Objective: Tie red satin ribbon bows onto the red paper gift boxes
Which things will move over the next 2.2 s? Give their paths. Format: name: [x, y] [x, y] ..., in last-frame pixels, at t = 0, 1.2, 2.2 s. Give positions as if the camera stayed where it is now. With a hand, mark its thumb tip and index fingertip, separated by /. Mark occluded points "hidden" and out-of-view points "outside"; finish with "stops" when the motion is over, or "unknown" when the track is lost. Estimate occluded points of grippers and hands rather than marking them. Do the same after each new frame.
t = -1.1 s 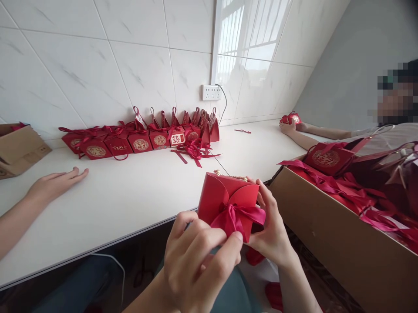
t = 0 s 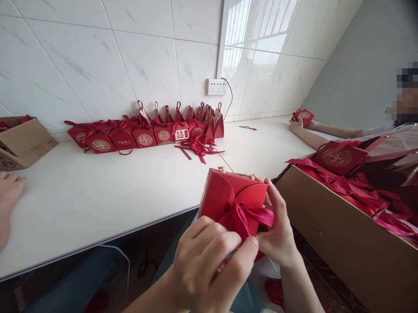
red gift box with satin bow and gold chain: [234, 203] [233, 203] [273, 201]
left hand: [240, 243]/[254, 242] [238, 241]/[251, 242] [221, 183]/[219, 188]
right hand: [235, 228]/[268, 181] [235, 228]/[267, 182] [272, 222]/[318, 179]

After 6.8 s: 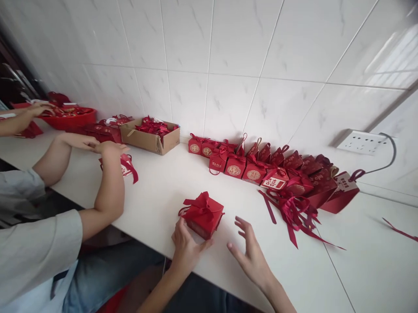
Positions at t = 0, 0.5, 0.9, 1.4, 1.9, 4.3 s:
red gift box with satin bow and cord handle: [204, 216] [211, 224] [221, 232] [232, 238] [231, 223] [217, 232]
red gift box with gold lettering and cord handle: [218, 161] [218, 161] [218, 161] [218, 161] [218, 161] [234, 188]
left hand: [207, 236]/[184, 215] [196, 213]/[198, 205] [205, 235]/[201, 216] [199, 209]/[197, 185] [126, 135]/[136, 135] [172, 187]/[174, 172]
right hand: [232, 239]/[236, 219] [225, 221]/[229, 204] [265, 214]/[266, 206] [228, 172]/[230, 162] [216, 169]/[217, 161] [239, 191]/[242, 181]

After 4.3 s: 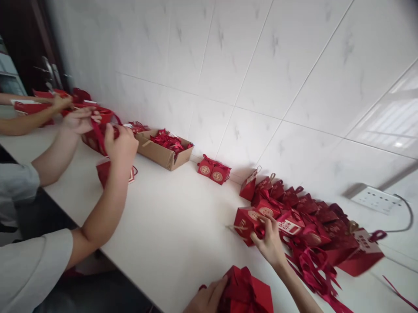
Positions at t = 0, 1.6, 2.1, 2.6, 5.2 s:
red gift box with satin bow and cord handle: [247, 294] hidden hidden [235, 268] [249, 286]
red gift box with round gold emblem: [219, 174] [219, 174] [219, 177] [241, 231] outside
red gift box with round gold emblem: [206, 168] [206, 168] [206, 168] [206, 168] [213, 194]
right hand: [253, 230]/[257, 218] [224, 194]/[221, 190] [220, 177]/[221, 174] [252, 239]/[247, 231] outside

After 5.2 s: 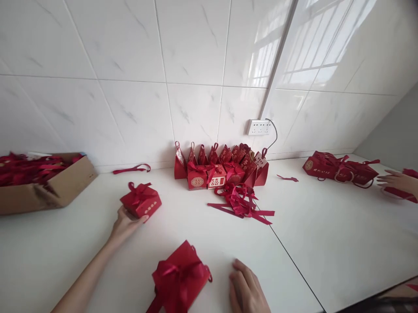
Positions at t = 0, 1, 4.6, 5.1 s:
red gift box with round gold emblem: [142, 203] [117, 246] stops

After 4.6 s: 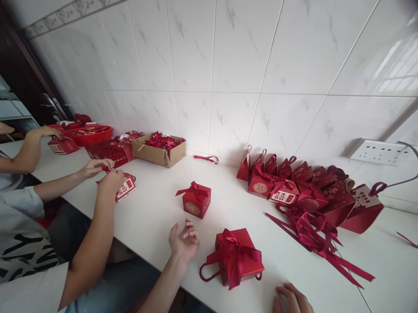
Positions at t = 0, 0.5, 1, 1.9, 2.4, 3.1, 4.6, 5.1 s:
red gift box with satin bow and cord handle: [238, 256] [238, 256] [238, 256] [238, 256] [237, 254] [238, 258] [251, 266] [251, 266]
left hand: [181, 226]/[184, 223] [184, 224]/[185, 222] [185, 224]/[180, 234] [204, 228]/[206, 240] [230, 247]/[227, 230] [230, 252]/[228, 239] [211, 239]/[213, 252] [215, 245]/[218, 255]

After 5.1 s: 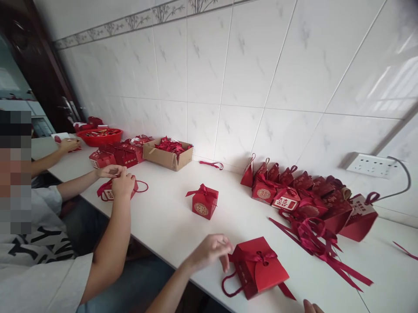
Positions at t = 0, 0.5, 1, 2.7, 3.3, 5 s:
red gift box with satin bow and cord handle: [259, 267] [259, 267] [250, 255] [253, 278] [262, 281] [258, 286]
left hand: [227, 239]/[229, 249] [233, 252]/[228, 241] [235, 246]/[233, 236] [245, 260]/[233, 269] [241, 261]/[231, 273] [250, 273]/[242, 263]

